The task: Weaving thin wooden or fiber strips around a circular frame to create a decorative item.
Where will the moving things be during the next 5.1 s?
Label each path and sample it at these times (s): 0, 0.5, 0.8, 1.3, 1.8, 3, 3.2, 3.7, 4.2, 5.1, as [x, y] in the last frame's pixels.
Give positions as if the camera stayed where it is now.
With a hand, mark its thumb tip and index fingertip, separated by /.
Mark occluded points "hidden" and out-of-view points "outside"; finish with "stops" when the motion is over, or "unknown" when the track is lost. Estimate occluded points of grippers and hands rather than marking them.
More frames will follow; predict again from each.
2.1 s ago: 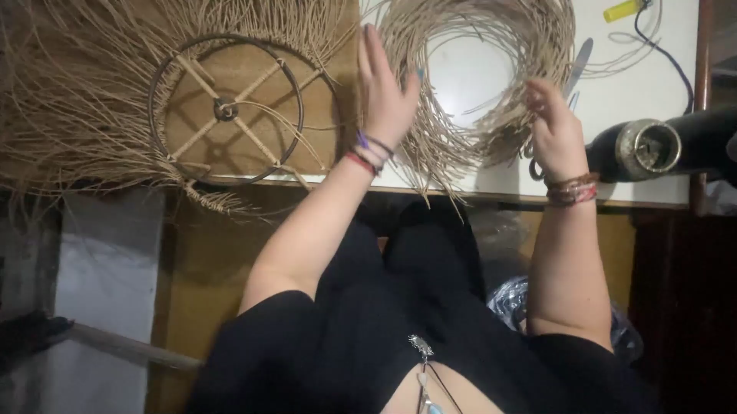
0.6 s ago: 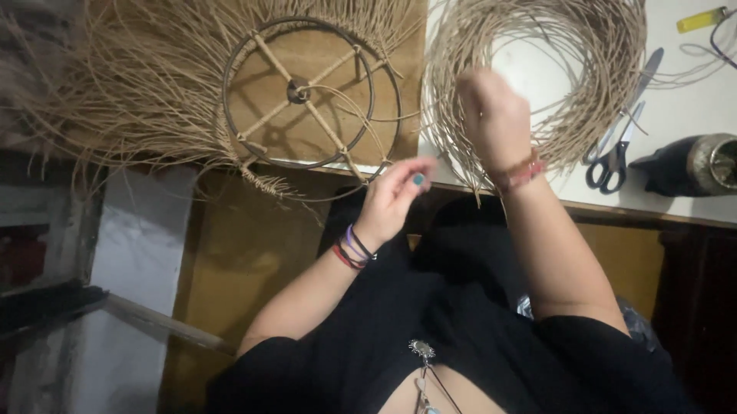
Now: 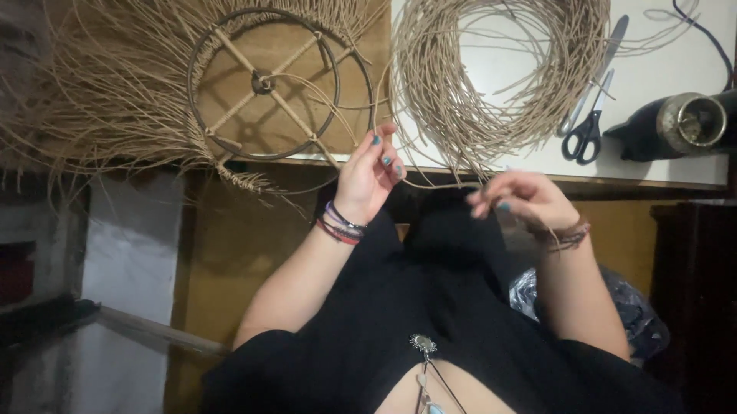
thin tan fiber strand: [432, 186] [423, 170] [415, 152] [454, 153] [457, 232] [418, 265] [411, 263] [358, 208] [351, 247] [336, 274]
left hand: [377, 136]/[391, 126] [421, 172]/[429, 176] [418, 165]/[430, 164] [434, 110]/[454, 113] [417, 54]/[436, 59] [403, 210]/[422, 208] [391, 202]/[409, 199] [286, 167]/[294, 153] [231, 220]/[260, 211] [338, 240]/[328, 208]
right hand: [503, 201]/[487, 195] [425, 120]/[407, 121] [426, 102]/[404, 96] [477, 145]/[465, 139] [496, 200]/[483, 204] [429, 251]/[415, 259] [435, 242]/[421, 252] [454, 268]/[453, 278] [443, 252]/[445, 253] [393, 224]/[384, 223]

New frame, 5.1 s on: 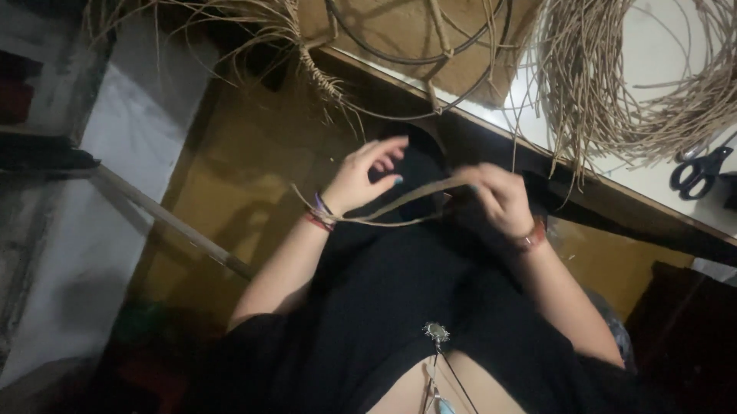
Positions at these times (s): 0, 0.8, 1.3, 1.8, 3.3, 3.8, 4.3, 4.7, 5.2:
thin tan fiber strand: [386, 214] [379, 202] [440, 148] [422, 147] [408, 133] [408, 169] [410, 170] [369, 140] [334, 130]
left hand: [398, 180]/[405, 140] [403, 159]/[400, 145] [429, 118]/[432, 118] [402, 152]/[415, 139] [332, 80]/[353, 108] [401, 128]/[405, 120] [410, 126]/[412, 117] [331, 94]/[350, 82] [329, 123]/[328, 116]
right hand: [471, 183]/[459, 179] [434, 159]/[430, 135] [439, 140]/[448, 119] [438, 141]/[429, 144] [423, 160]/[423, 162] [405, 177]/[411, 182] [420, 118]/[422, 110] [416, 118]/[417, 113] [440, 138]/[432, 115]

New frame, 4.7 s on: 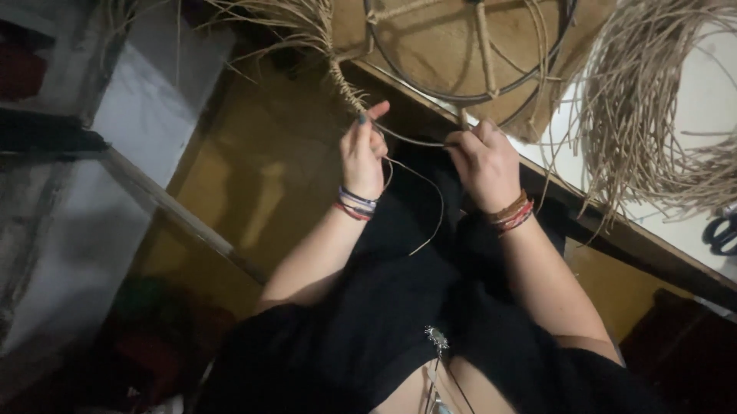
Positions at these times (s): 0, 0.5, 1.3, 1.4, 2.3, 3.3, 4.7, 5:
thin tan fiber strand: [397, 164] [360, 148] hidden hidden hidden hidden hidden hidden
thin tan fiber strand: hidden hidden hidden hidden [505, 244] [467, 269] [527, 254] [548, 269]
left hand: [364, 115]/[384, 103] [356, 139]/[356, 133] [559, 183]/[584, 171] [564, 168]/[587, 126] [466, 155]/[485, 166] [462, 207]/[472, 189] [468, 194]/[477, 206] [510, 214]/[525, 216]
right hand: [448, 148]/[450, 143] [472, 172]/[467, 149] [680, 91]/[665, 90] [627, 135]/[620, 136] [610, 186]/[595, 183] [503, 202]/[491, 210] [572, 271]/[560, 275] [574, 270]/[572, 262]

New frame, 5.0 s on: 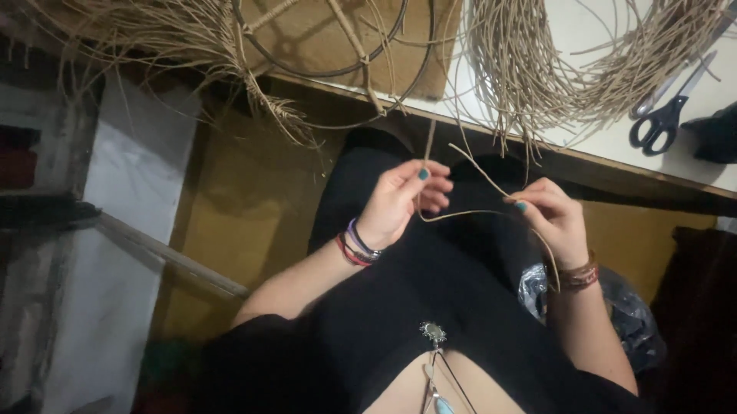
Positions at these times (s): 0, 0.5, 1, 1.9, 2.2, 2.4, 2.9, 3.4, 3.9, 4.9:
thin tan fiber strand: [484, 212] [426, 186] [419, 176] [338, 140] [330, 141] [349, 168] [335, 140] [381, 219] [381, 152] [360, 138]
left hand: [426, 168]/[443, 167] [376, 138]/[392, 130] [415, 155]/[432, 151] [283, 95]/[297, 90] [267, 98]/[282, 85] [248, 129]/[262, 118] [354, 136]/[340, 110] [402, 209]/[408, 198] [385, 115]/[388, 112] [285, 83]/[295, 117]
right hand: [514, 207]/[511, 201] [472, 186]/[471, 183] [429, 190]/[424, 191] [429, 212]/[431, 216] [428, 203]/[429, 210] [433, 194]/[427, 198] [375, 121]/[369, 116] [399, 158]/[381, 154] [390, 151]/[385, 145] [385, 154]/[394, 159]

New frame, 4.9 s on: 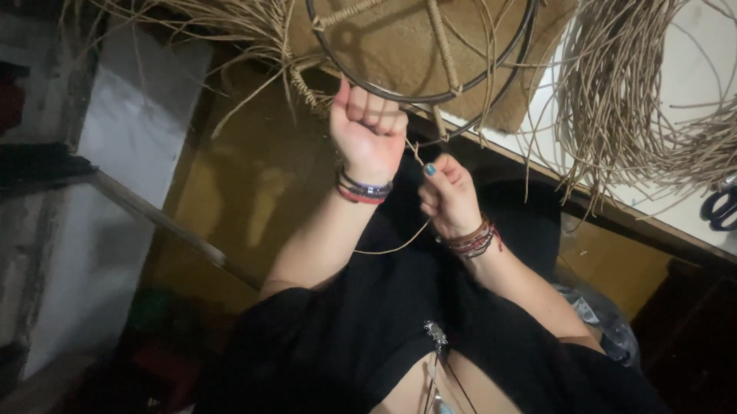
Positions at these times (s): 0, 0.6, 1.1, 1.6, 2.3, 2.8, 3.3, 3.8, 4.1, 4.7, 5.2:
thin tan fiber strand: [417, 156] [421, 163] [431, 215] [424, 229] [401, 206] [375, 197] stops
thin tan fiber strand: [303, 92] [303, 92] [303, 92] [303, 92] [303, 92] [302, 78] [301, 67] [300, 52] [246, 114] [414, 213] [431, 235]
left hand: [346, 81]/[349, 120] [346, 93]/[363, 118] [412, 166]/[409, 135] [410, 144]/[429, 153] [377, 132]/[383, 127] [308, 123]/[300, 138] [306, 108]/[292, 102] [291, 81]/[291, 75] [269, 143]/[280, 137] [298, 140]/[310, 153] [389, 142]/[407, 138]
right hand: [431, 170]/[439, 177] [431, 181]/[439, 186] [420, 169]/[421, 178] [425, 138]/[427, 130] [426, 139]/[425, 133] [435, 156]/[432, 135] [414, 184]/[406, 174] [393, 196]/[386, 189] [388, 201]/[361, 199] [501, 195]/[478, 192] [501, 235]/[495, 229]

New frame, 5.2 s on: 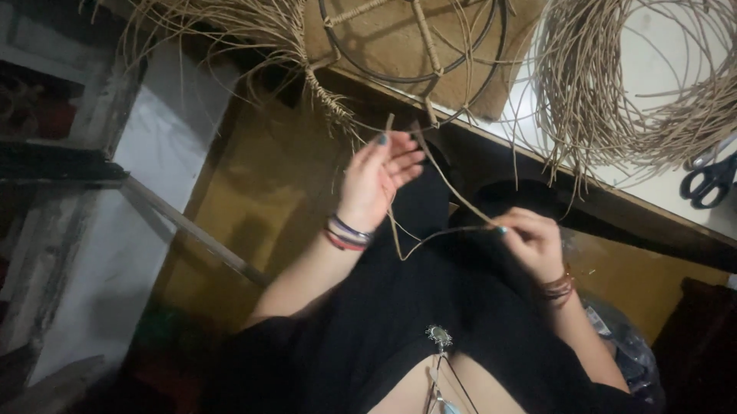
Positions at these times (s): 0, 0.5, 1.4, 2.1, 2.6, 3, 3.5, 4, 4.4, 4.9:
thin tan fiber strand: [432, 235] [433, 231] [395, 163] [384, 206] [347, 168] [373, 186] [434, 167] [436, 163] [424, 164] [427, 178]
left hand: [386, 137]/[403, 134] [408, 147]/[424, 135] [315, 91]/[316, 77] [329, 126]/[356, 124] [396, 159]/[400, 144] [404, 154]/[404, 148] [419, 161]/[427, 164] [434, 156]/[435, 154] [373, 197]/[383, 156] [421, 185]/[434, 167]
right hand: [497, 229]/[491, 225] [475, 233]/[471, 231] [477, 236]/[466, 234] [476, 210]/[464, 210] [410, 139]/[407, 131] [413, 150]/[408, 130] [430, 177]/[432, 170] [445, 164]/[436, 163] [437, 156]/[428, 161] [427, 160]/[418, 162]

